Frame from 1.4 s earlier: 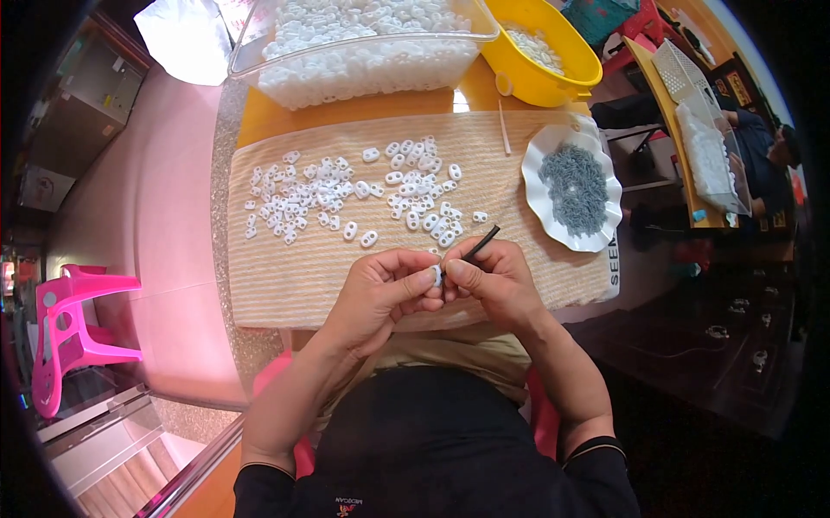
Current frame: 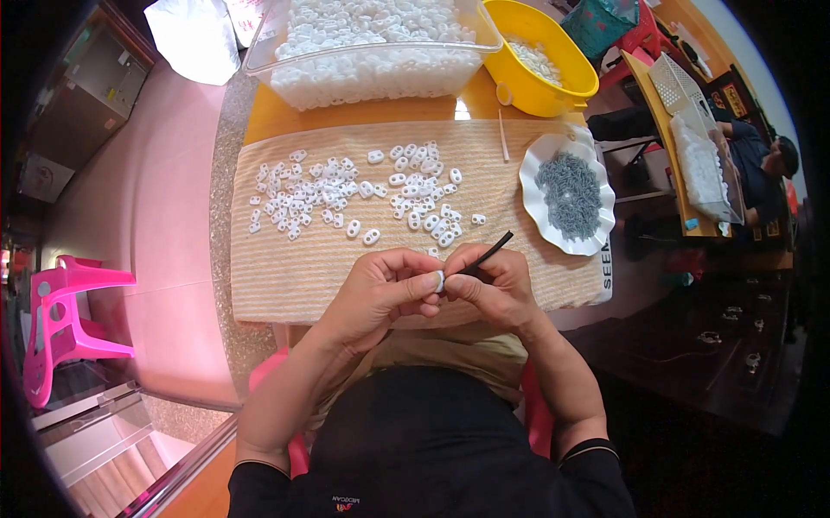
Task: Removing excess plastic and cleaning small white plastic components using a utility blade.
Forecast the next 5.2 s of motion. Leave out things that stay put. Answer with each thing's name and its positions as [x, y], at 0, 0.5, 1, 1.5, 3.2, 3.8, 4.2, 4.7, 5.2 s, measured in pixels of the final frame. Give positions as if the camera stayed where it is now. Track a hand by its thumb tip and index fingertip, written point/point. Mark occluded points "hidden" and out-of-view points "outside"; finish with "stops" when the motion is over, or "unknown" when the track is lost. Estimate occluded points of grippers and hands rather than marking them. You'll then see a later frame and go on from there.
thin black blade tool: [490, 251] [488, 265] [518, 260] [507, 233] [528, 225] [527, 224] [529, 225] [526, 224] [503, 254]
small white oval plastic piece: [440, 280] [438, 272] hidden hidden [362, 254] stops
small white oval plastic piece: [366, 189] [366, 189] [366, 189] [366, 189] [366, 189] [366, 189] [376, 202] [391, 219] [408, 239]
left hand: [433, 278]/[440, 268] [430, 273]/[436, 262] [422, 259]/[424, 250] [408, 247]/[409, 237] [354, 253]/[349, 229] [376, 248]/[381, 236] [364, 194]/[370, 181] [366, 194]/[365, 182] [400, 241]/[399, 229]
right hand: [448, 282]/[445, 279] [447, 278]/[448, 269] [475, 254]/[481, 249] [488, 227]/[492, 221] [506, 222]/[502, 210] [506, 222]/[502, 211] [506, 221]/[503, 210] [504, 220]/[501, 211] [474, 244]/[472, 228]

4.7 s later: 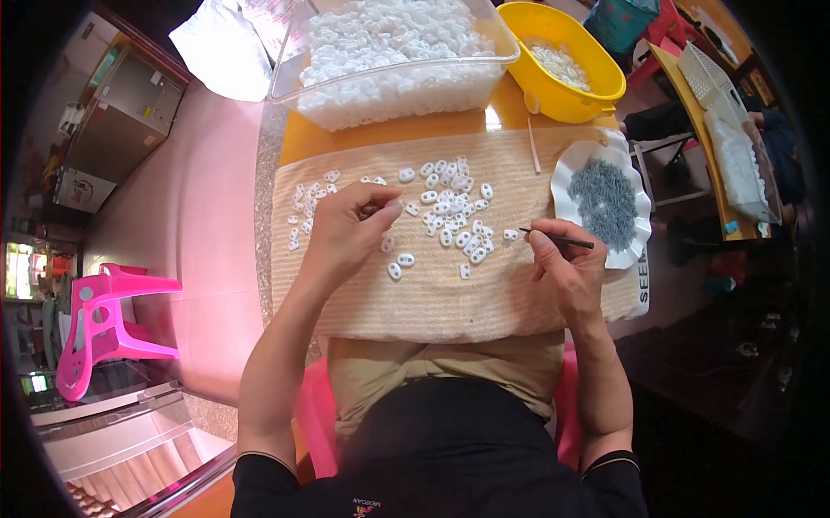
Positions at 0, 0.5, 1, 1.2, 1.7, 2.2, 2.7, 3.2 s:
thin black blade tool: [558, 238] [533, 270] [510, 297] [509, 300] [512, 292] [526, 280] [504, 308] [499, 318]
small white oval plastic piece: [423, 238] [438, 257] [467, 286] [467, 289] stops
left hand: [398, 212]/[398, 200] [431, 259]/[430, 247] [465, 294]/[465, 281] [463, 299]/[465, 285] [461, 302]/[465, 286] [457, 299]/[464, 282] [453, 293]/[457, 281] [455, 297]/[458, 287]
right hand: [535, 235]/[533, 225] [504, 261]/[502, 245] [478, 290]/[480, 275] [478, 294]/[477, 281] [480, 292]/[477, 281] [495, 275]/[488, 263] [478, 302]/[474, 281] [471, 304]/[467, 284]

